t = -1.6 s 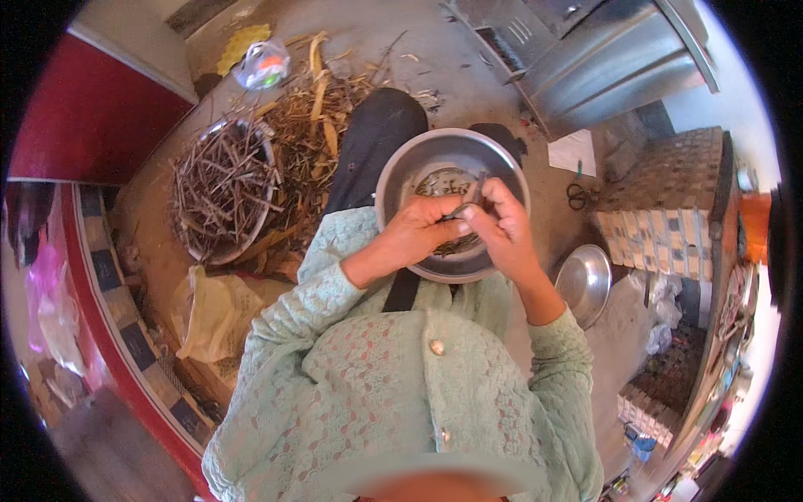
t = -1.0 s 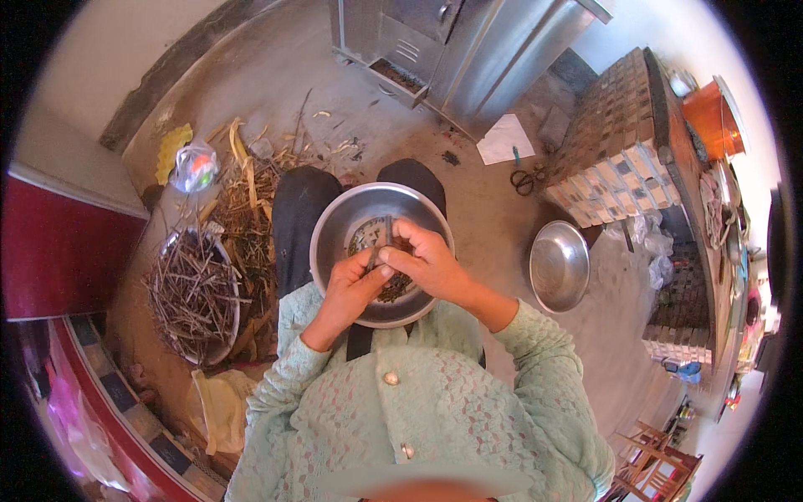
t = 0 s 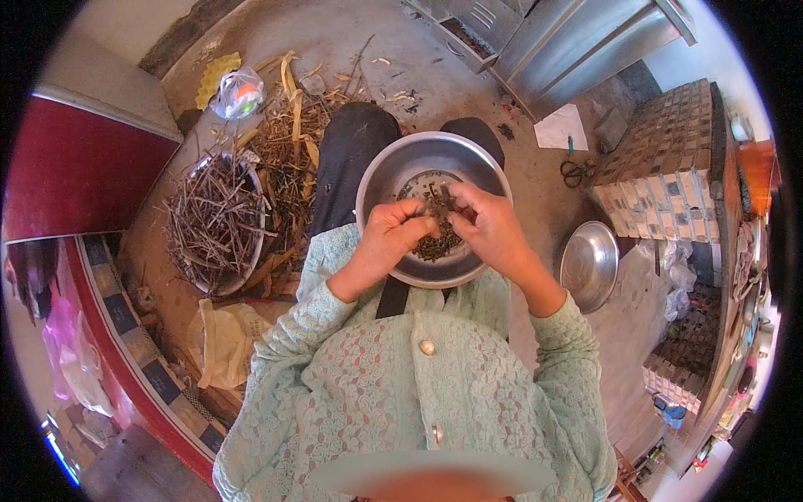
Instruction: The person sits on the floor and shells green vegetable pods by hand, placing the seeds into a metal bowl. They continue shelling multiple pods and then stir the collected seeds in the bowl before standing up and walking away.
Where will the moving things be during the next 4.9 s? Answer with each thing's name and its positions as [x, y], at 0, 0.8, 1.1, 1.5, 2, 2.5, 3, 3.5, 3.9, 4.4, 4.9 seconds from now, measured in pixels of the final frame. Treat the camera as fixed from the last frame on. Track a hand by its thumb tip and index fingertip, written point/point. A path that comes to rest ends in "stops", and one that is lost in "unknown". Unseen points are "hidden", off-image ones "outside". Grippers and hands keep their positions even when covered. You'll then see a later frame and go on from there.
small bunch of dark bean pods: [435, 207] [428, 203] [425, 205] [417, 201] [416, 198] [415, 202] [414, 194] [413, 200] [426, 202] stops
left hand: [431, 220]/[435, 230] [424, 209]/[417, 211] [430, 213]/[420, 211] [428, 207]/[424, 189] [429, 202]/[430, 199] [419, 206]/[412, 205] [413, 208]/[414, 205] [416, 216]/[421, 211] [423, 225]/[407, 223] [442, 233]/[443, 226] [444, 235]/[439, 229]
right hand: [452, 217]/[451, 193] [454, 208]/[443, 205] [450, 210]/[442, 212] [446, 211]/[444, 215] [438, 220]/[439, 224] [431, 220]/[440, 212] [430, 208]/[441, 204] [433, 211]/[435, 207] [431, 222]/[446, 228] [425, 219]/[435, 231] [422, 222]/[430, 231]

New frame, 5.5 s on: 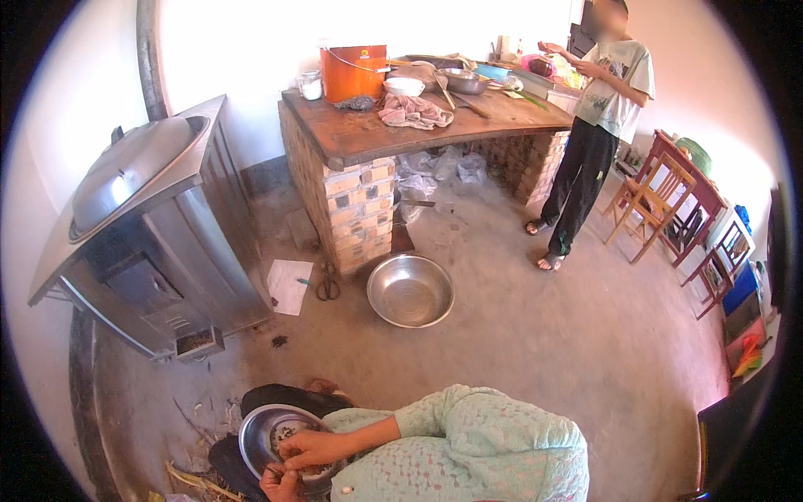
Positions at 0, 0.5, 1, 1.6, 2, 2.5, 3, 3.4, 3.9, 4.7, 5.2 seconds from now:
small bunch of dark bean pods: [276, 469] [277, 470] [277, 470] [282, 471] [281, 470] [278, 470] [279, 471] [281, 468] [289, 469] [292, 468] [297, 469]
left hand: [291, 465]/[290, 468] [291, 464]/[293, 467] [296, 468]/[293, 466] [301, 472]/[299, 468] [300, 474]/[297, 470] [298, 469]/[293, 463] [295, 464]/[295, 473] [299, 461]/[297, 471] [305, 473]/[301, 471] [311, 470]/[301, 469] [315, 464]/[305, 464]
right hand: [287, 466]/[293, 462] [286, 464]/[289, 461] [286, 469]/[298, 464] [295, 471]/[302, 463] [295, 473]/[301, 466] [293, 469]/[297, 464] [294, 470]/[296, 465] [295, 468]/[299, 461] [300, 474]/[300, 463] [304, 466]/[308, 458] [293, 457]/[304, 455]

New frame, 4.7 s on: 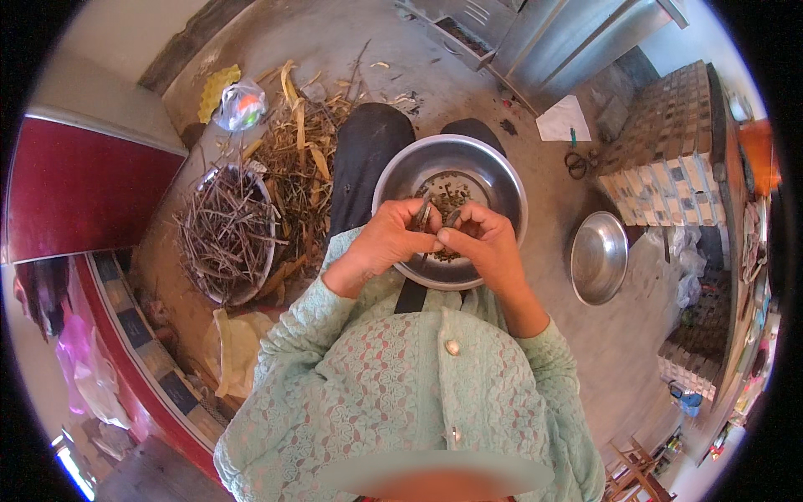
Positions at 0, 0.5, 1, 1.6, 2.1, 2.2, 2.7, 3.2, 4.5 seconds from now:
left hand: [440, 243]/[435, 231] [450, 245]/[442, 231] [439, 233]/[428, 232] [435, 231]/[432, 234] [429, 221]/[433, 226] stops
right hand: [444, 234]/[456, 235] [451, 216]/[458, 228] [448, 222]/[448, 228] [447, 225]/[449, 229] [447, 221]/[446, 224] [447, 221]/[445, 223] [447, 224]/[443, 224] [441, 222]/[445, 224] [448, 219]/[448, 220]

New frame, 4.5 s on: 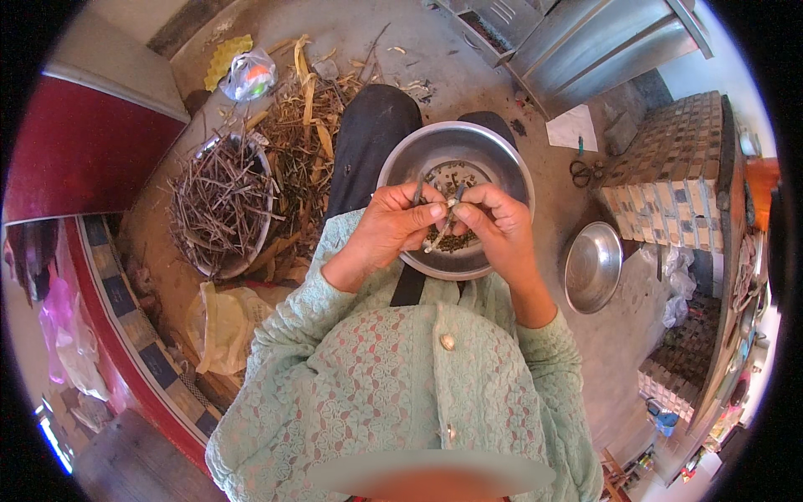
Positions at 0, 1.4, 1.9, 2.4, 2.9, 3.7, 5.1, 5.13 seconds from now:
small bunch of dark bean pods: [440, 213] [288, 191] hidden hidden hidden hidden hidden hidden
left hand: [438, 204]/[442, 209] [295, 188]/[289, 172] [355, 179]/[358, 167] [455, 198]/[457, 192] [457, 194]/[459, 190] [413, 274]/[417, 187] [462, 219]/[458, 207] [462, 219]/[458, 207]
right hand: [459, 208]/[459, 210] [486, 219]/[489, 218] [469, 217]/[467, 203] [464, 210]/[467, 208] [466, 206]/[474, 200] [462, 211]/[462, 195] [472, 207]/[476, 201] [471, 208]/[476, 202]

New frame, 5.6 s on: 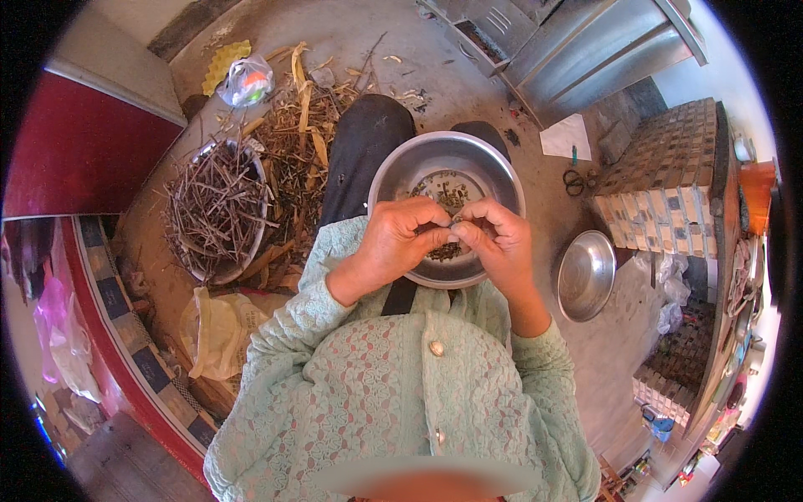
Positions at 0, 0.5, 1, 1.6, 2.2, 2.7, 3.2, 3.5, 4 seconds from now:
short bean pod piece: [452, 223] [461, 235] [456, 230] [462, 222] [455, 212] [457, 216] [461, 206] [322, 146] hidden
left hand: [453, 236]/[445, 226] [461, 250]/[454, 253] [457, 237]/[455, 240] [454, 228]/[456, 240] [446, 221]/[451, 219] [448, 226]/[457, 219] [446, 217]/[453, 209] [322, 163]/[317, 148] [363, 183]/[360, 171]
right hand: [457, 228]/[461, 224] [467, 238]/[465, 233] [464, 225]/[463, 220] [465, 226]/[466, 226] [465, 221]/[463, 214] [469, 214]/[469, 211] [477, 205]/[472, 205] [470, 223]/[465, 207] [464, 243]/[461, 235]

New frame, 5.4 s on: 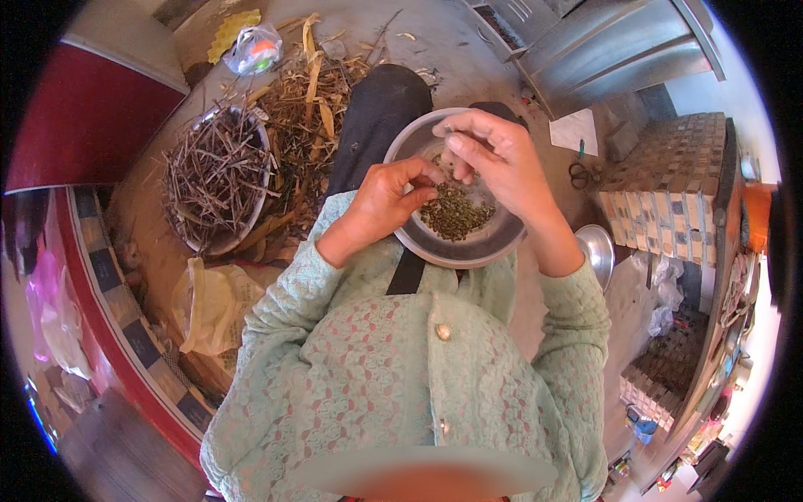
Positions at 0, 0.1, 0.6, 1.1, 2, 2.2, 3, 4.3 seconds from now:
steel bowl with green seeds: [458, 188] [458, 188] [458, 188] [458, 188] [466, 191] [467, 194] [474, 180] [492, 144]
left hand: [435, 193]/[439, 181] [433, 192]/[437, 181] [438, 195]/[451, 178] [359, 153]/[363, 141] [400, 173]/[386, 160] [407, 174]/[395, 158] [403, 170]/[410, 132] [401, 151]/[391, 99]
right hand: [452, 140]/[442, 137] [461, 149]/[453, 148] [467, 149]/[463, 138] [464, 167]/[459, 151] [473, 144]/[479, 146] [467, 106]/[427, 109] [473, 176]/[466, 167] [514, 176]/[518, 170]

